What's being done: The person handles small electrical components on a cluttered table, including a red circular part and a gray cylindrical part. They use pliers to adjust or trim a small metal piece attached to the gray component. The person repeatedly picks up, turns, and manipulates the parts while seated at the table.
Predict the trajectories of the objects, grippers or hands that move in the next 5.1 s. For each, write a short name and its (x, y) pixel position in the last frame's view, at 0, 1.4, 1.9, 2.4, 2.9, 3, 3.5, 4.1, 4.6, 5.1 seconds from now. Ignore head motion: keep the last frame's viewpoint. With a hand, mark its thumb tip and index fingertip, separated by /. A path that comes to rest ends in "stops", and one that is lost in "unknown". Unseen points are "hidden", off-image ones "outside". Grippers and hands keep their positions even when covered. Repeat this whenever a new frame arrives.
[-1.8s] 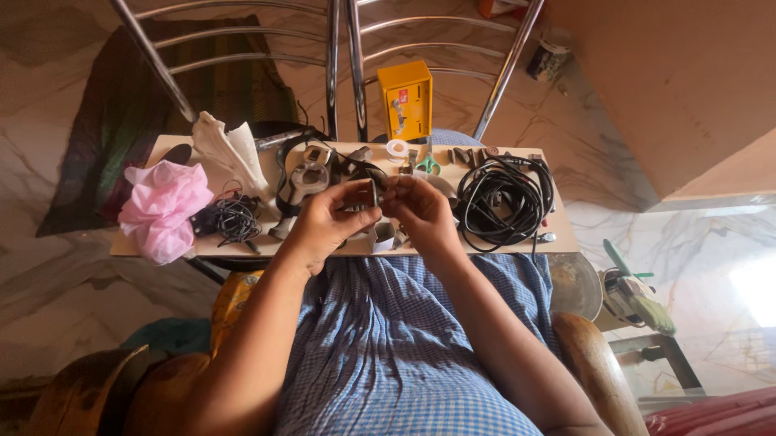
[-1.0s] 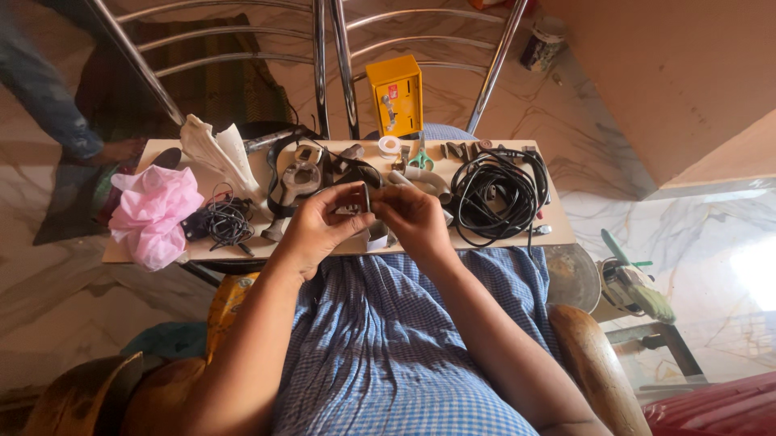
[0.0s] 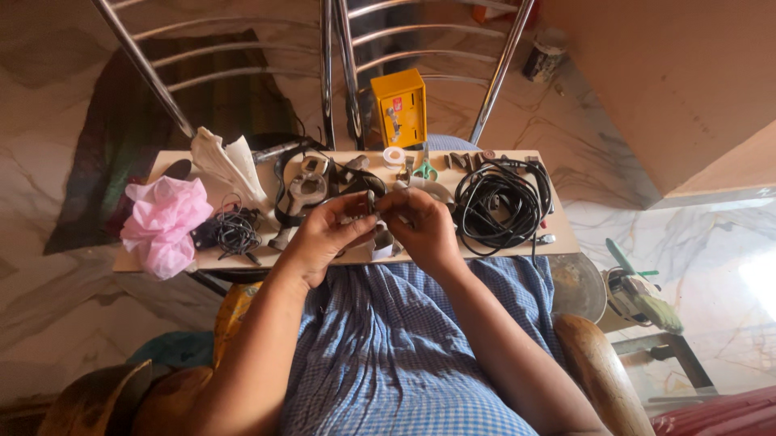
round red reflector with gray back: (370, 202) (371, 201) (371, 202) (372, 201) (372, 205) (372, 205) (366, 212) (354, 216) (372, 155) (389, 146)
left hand: (368, 221)/(371, 198) (370, 217)/(374, 196) (371, 219)/(374, 197) (371, 218)/(375, 198) (373, 223)/(370, 195) (372, 225)/(371, 192) (360, 211)/(371, 207) (341, 196)/(357, 213) (388, 165)/(369, 153) (379, 151)/(378, 143)
right hand: (386, 217)/(381, 201) (386, 214)/(382, 204) (382, 209)/(379, 200) (385, 216)/(383, 206) (384, 216)/(382, 208) (384, 218)/(382, 207) (383, 223)/(379, 212) (404, 205)/(404, 203) (383, 201)/(387, 188) (409, 165)/(403, 166)

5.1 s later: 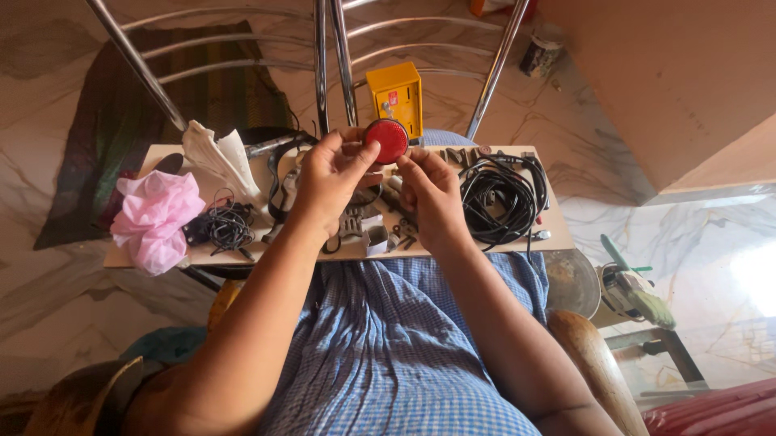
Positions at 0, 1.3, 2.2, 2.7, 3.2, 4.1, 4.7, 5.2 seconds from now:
round red reflector with gray back: (386, 140) (361, 98) (373, 95) (382, 102) (386, 103) (387, 107) stops
left hand: (375, 145)/(374, 137) (353, 105)/(350, 97) (363, 103)/(359, 91) (369, 110)/(366, 95) (373, 111)/(371, 97) (372, 115)/(372, 102) stops
right hand: (405, 159)/(399, 161) (423, 123)/(422, 114) (392, 90)/(379, 84) (396, 98)/(386, 92) (402, 102)/(391, 96) (401, 101)/(385, 98) (405, 99)/(384, 100) (404, 107)/(391, 100)

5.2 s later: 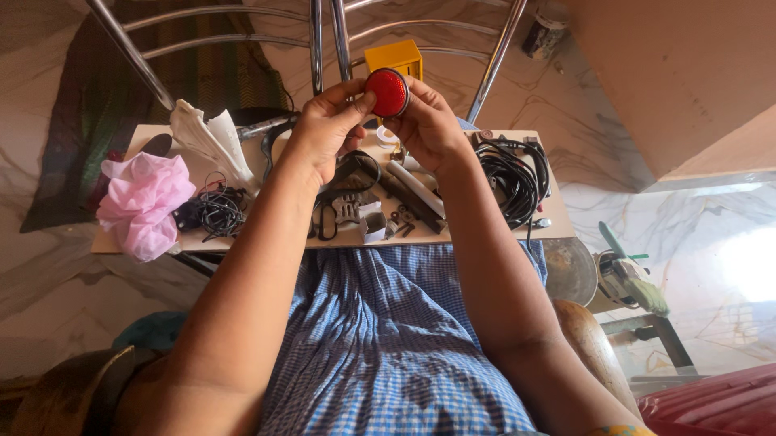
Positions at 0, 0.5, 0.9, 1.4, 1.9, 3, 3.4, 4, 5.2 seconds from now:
round red reflector with gray back: (386, 92) (386, 98) (386, 101) (387, 102) (365, 101) (367, 120) (360, 119) (375, 127) (379, 145)
left hand: (369, 100)/(369, 87) (370, 106)/(370, 93) (370, 108)/(370, 96) (370, 108)/(369, 95) (355, 109)/(350, 96) (349, 132)/(348, 120) (344, 129)/(345, 118) (359, 142)/(360, 125) (367, 148)/(369, 128)
right hand: (404, 88)/(390, 81) (415, 91)/(396, 86) (415, 90)/(397, 89) (415, 97)/(411, 84) (401, 196)/(402, 195) (391, 149)/(393, 138) (401, 135)/(394, 130) (400, 126)/(389, 126) (393, 128)/(383, 133)

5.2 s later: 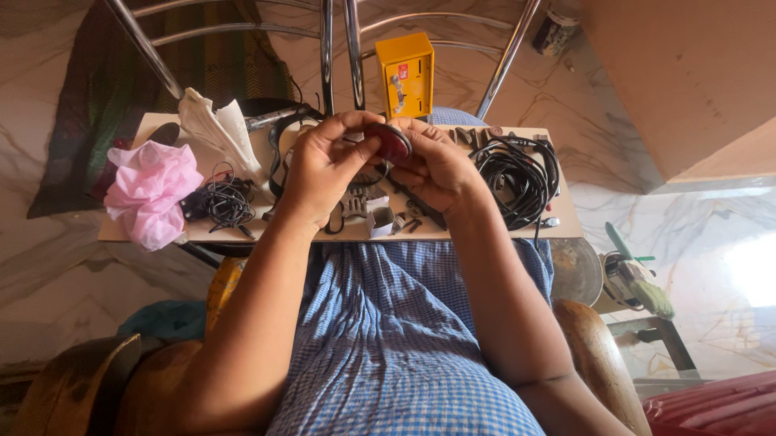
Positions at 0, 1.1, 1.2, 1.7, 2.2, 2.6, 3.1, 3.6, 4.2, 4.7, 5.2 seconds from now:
round red reflector with gray back: (389, 142) (397, 128) (384, 125) (375, 157) (376, 155) (377, 154) (389, 149) (390, 144) (377, 141) (374, 147) (377, 157)
left hand: (377, 144)/(380, 124) (387, 141)/(389, 131) (372, 132)/(373, 118) (356, 151)/(370, 131) (354, 151)/(368, 132) (357, 150)/(367, 131) (373, 152)/(373, 131) (372, 147)/(373, 126) (366, 143)/(370, 118) (352, 149)/(368, 119) (356, 152)/(373, 128)
right hand: (404, 125)/(393, 130) (403, 151)/(401, 149) (405, 150)/(403, 146) (413, 144)/(404, 136) (404, 147)/(398, 136) (400, 146)/(392, 138) (410, 134)/(396, 143) (410, 132)/(388, 130) (389, 142)/(387, 132) (381, 153)/(383, 138) (391, 162)/(386, 149)

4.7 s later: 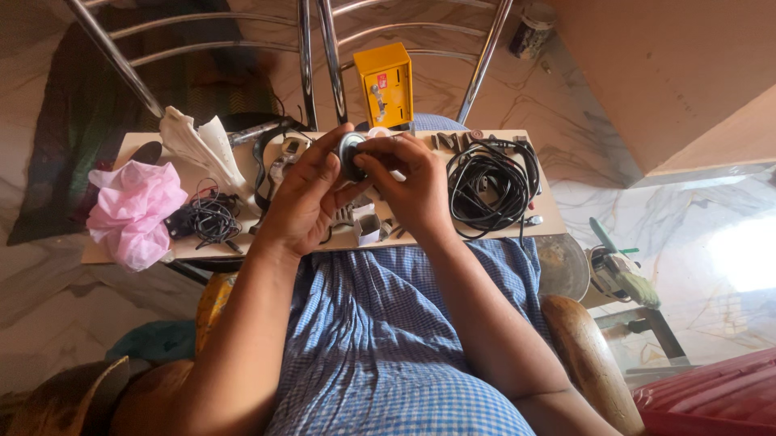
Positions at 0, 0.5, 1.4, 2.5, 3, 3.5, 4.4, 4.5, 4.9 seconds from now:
round red reflector with gray back: (353, 156) (356, 165) (353, 167) (309, 141) (351, 158) (358, 161) (330, 145) stops
small metal nut: hidden hidden hidden (409, 133) (382, 152) (368, 160) (336, 141) stops
left hand: (331, 158)/(346, 129) (336, 161)/(352, 137) (341, 158)/(358, 158) (277, 136)/(313, 135) (338, 152)/(345, 141) (348, 159)/(352, 140) (305, 141)/(327, 132) (303, 139)/(326, 127) (306, 141)/(322, 126)
right hand: (359, 161)/(361, 146) (369, 170)/(363, 158) (362, 174)/(360, 160) (423, 139)/(421, 149) (389, 160)/(387, 156) (378, 165)/(374, 156) (375, 174)/(382, 162) (366, 183)/(363, 158) (379, 166)/(388, 135)

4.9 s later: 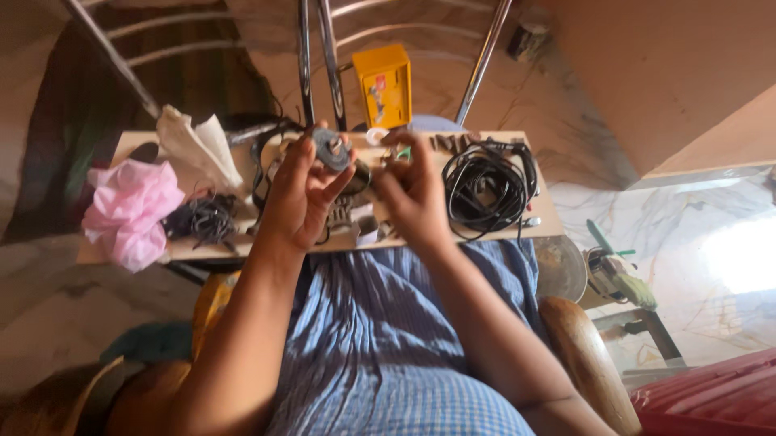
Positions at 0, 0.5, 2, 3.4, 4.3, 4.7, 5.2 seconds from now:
round red reflector with gray back: (330, 149) (352, 157) (347, 153) (360, 149) (351, 152) stops
small metal nut: (335, 147) hidden hidden hidden (351, 148) stops
left hand: (307, 142)/(322, 128) (347, 159)/(344, 133) (341, 152)/(329, 139) (347, 159)/(341, 141) (337, 157)/(343, 123) (330, 157)/(335, 123) (331, 158)/(338, 125)
right hand: (379, 167)/(389, 136) (371, 185)/(368, 135) (383, 170)/(387, 142) (379, 161)/(375, 157) (368, 174)/(373, 150) (401, 188)/(397, 164) (389, 165)/(388, 157)

